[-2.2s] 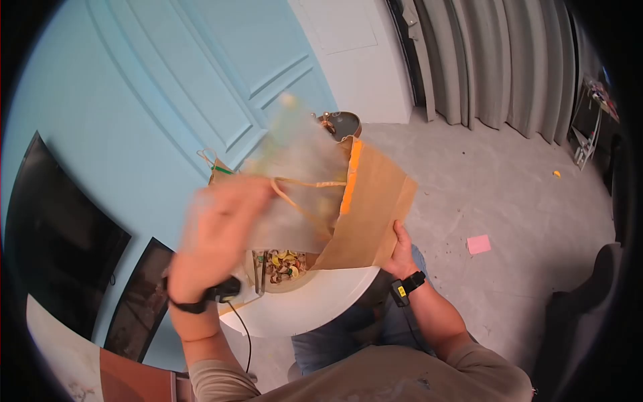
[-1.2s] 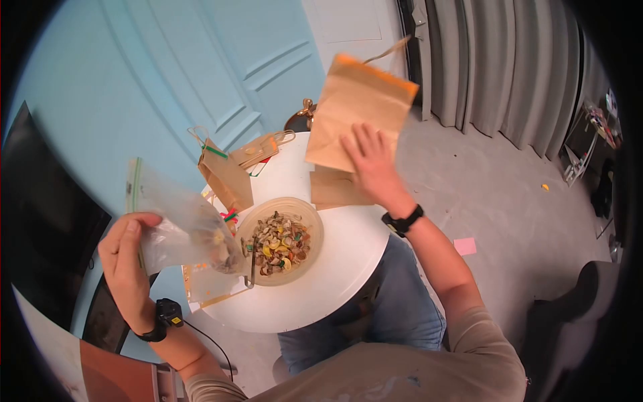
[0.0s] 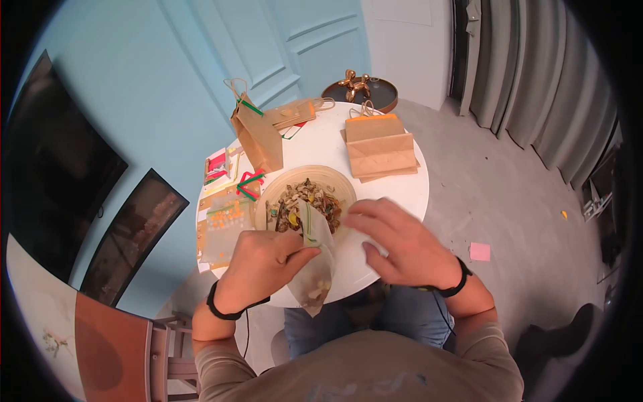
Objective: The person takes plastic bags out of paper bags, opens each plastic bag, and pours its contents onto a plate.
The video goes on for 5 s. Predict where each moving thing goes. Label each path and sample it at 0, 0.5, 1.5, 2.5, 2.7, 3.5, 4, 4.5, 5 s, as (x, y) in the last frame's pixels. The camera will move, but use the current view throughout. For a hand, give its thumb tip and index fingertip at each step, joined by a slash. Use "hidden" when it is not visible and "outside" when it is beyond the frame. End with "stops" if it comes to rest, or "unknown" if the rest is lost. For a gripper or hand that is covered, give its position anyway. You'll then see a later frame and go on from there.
clear zip bag with green seal: (313, 261) (348, 275) (372, 275) (387, 192) (310, 182) (246, 169) (277, 163) (302, 209) (320, 210)
left hand: (314, 254)/(292, 255) (352, 286)/(320, 285) (356, 313)/(346, 304) (278, 247)/(256, 234) (276, 248)/(259, 243) (274, 248)/(259, 249) (274, 253)/(248, 247) (275, 225)/(273, 215) (260, 224)/(262, 223)
right hand: (373, 245)/(348, 219) (383, 267)/(386, 265) (403, 275)/(398, 262) (422, 171)/(416, 164) (325, 150)/(334, 135) (251, 145)/(265, 115) (282, 127)/(302, 114) (348, 150)/(337, 163) (363, 213)/(360, 212)

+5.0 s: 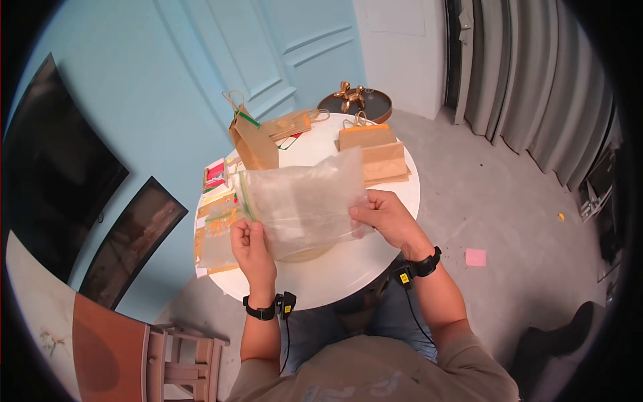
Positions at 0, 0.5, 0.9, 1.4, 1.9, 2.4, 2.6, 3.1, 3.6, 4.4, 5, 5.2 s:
clear zip bag with green seal: (303, 204) (329, 219) (325, 230) (320, 234) (227, 247) (223, 236) (222, 234) (227, 227) (236, 229) stops
green sealing clip: (249, 119) (249, 119) (249, 119) (249, 119) (249, 119) (249, 119) (249, 119) (249, 119) (249, 119) (229, 108) (234, 182) (239, 183)
left hand: (257, 222)/(258, 222) (267, 229)/(263, 228) (273, 236)/(271, 237) (275, 240)/(271, 238) (240, 250)/(247, 251) (203, 233)/(198, 230) (224, 231)/(207, 217) (238, 236)/(222, 225) (215, 120)/(214, 116) (220, 113)/(221, 114) (223, 183)/(225, 184) (229, 185)/(231, 187)
right hand: (351, 211)/(349, 210) (372, 221)/(367, 216) (382, 197)/(372, 200) (373, 195)/(368, 202) (287, 324)/(277, 305) (319, 308)/(312, 292) (327, 300)/(319, 285) (353, 281)/(350, 266) (386, 264)/(386, 251) (386, 259)/(387, 250) (387, 271)/(387, 260) (387, 274)/(388, 263)

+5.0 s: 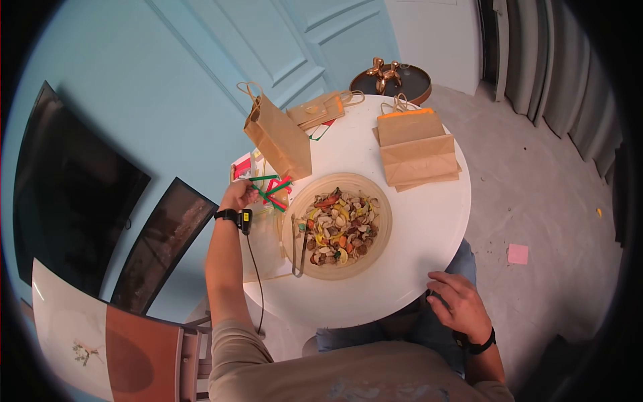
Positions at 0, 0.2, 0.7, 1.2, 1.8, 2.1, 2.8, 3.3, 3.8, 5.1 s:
brown paper bag with handles: (278, 140) (278, 140) (278, 140) (282, 140) (306, 153) (440, 231) (444, 260) (450, 258) (476, 228) (520, 190)
zip bag with orange dots: hidden hidden hidden hidden hidden hidden hidden (472, 245) (275, 168) (331, 255)
green sealing clip: (262, 182) (267, 184) (276, 187) stops
left hand: (251, 182)/(253, 184) (256, 184)/(259, 186) (233, 139)/(230, 137) (264, 127)/(261, 122) (280, 88)/(260, 92) (425, 360)/(432, 360) (454, 337)/(462, 319) (539, 310)/(513, 317) (67, 142)/(93, 209) (288, 276)/(286, 288)
right hand: (432, 300)/(433, 288) (432, 303)/(433, 291) (433, 306)/(434, 295) (444, 306)/(445, 297) (433, 295)/(421, 285) (485, 269)/(443, 254) (504, 274)/(470, 252) (500, 281)/(478, 255) (506, 264)/(494, 250) (548, 248)/(533, 224)

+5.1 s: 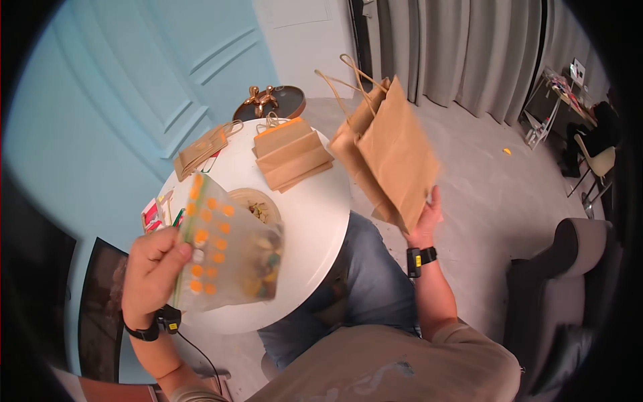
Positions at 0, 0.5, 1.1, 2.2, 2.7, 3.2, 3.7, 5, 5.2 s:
brown paper bag with handles: (389, 156) (340, 170) (346, 195) (351, 197) (362, 193) (359, 194) (362, 189) (279, 152) (280, 154)
zip bag with orange dots: (227, 246) (244, 263) (241, 270) (272, 258) (268, 263) stops
left hand: (185, 244)/(188, 258) (216, 266)/(213, 277) (212, 269)/(210, 279) (254, 276)/(240, 253) (345, 237)/(339, 237) (357, 238)/(355, 245) (353, 240)/(348, 240) (285, 314)/(267, 293) (248, 297)/(225, 276)
right hand: (431, 188)/(408, 175) (384, 173)/(367, 167) (384, 203)/(376, 199) (389, 206)/(377, 202) (396, 216)/(386, 201) (381, 221)/(379, 207) (388, 220)/(383, 205) (278, 176)/(279, 155) (279, 185)/(273, 165)

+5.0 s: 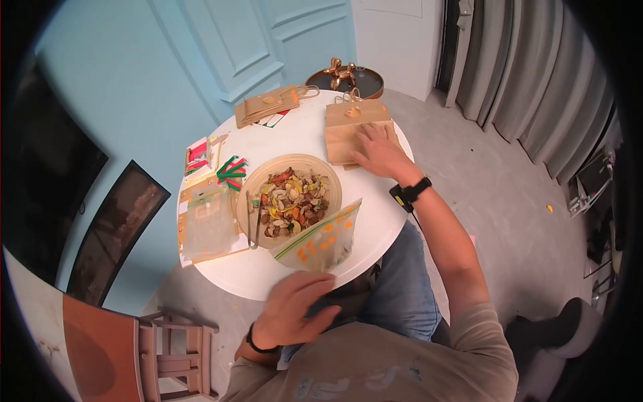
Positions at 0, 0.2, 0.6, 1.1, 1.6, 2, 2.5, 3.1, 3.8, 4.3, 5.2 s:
zip bag with orange dots: (321, 242) (321, 242) (325, 250) (325, 248) (327, 248) (330, 255) (341, 252) (365, 247) (344, 226) (371, 206) (407, 200)
left hand: (335, 304)/(330, 279) (306, 277)/(293, 249) (302, 253)/(297, 250) (326, 267)/(294, 275) (328, 275)/(303, 276) (319, 281)/(289, 274) (309, 290)/(306, 285) (363, 228)/(358, 212) (310, 228)/(295, 228) (269, 205)/(264, 204) (307, 216)/(304, 199)
right hand: (354, 155)/(360, 134) (364, 166)/(365, 143) (352, 260)/(347, 240) (339, 263)/(329, 243) (336, 273)/(322, 266) (357, 261)/(360, 254) (369, 259)/(364, 245) (398, 288)/(374, 243) (383, 235)/(355, 223) (408, 217)/(384, 208) (436, 213)/(418, 201)

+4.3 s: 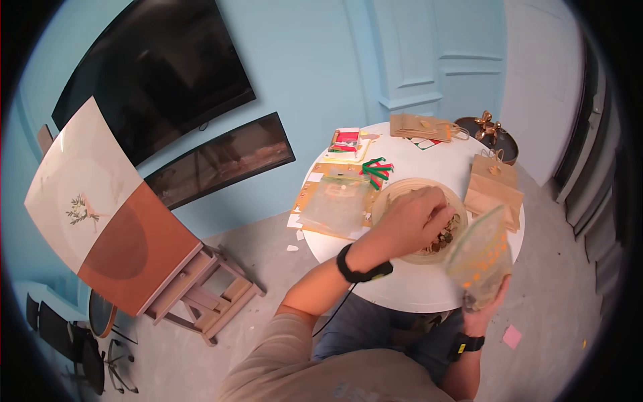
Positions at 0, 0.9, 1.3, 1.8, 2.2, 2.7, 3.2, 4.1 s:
zip bag with orange dots: (480, 257) (507, 265) (510, 264) (505, 232) (463, 191) (444, 187) (444, 158) (461, 196)
left hand: (448, 212)/(440, 210) (434, 239)/(437, 224) (426, 236)/(424, 219) (416, 246)/(410, 229) (396, 293)/(392, 281) (397, 294)/(391, 277) (398, 293)/(390, 276) (407, 273)/(402, 249)
right hand: (508, 278)/(493, 263) (525, 285)/(516, 270) (533, 284)/(521, 265) (538, 247)/(526, 234) (485, 172)/(483, 168) (444, 157)/(455, 153) (433, 123)/(446, 118) (505, 187)/(493, 181)

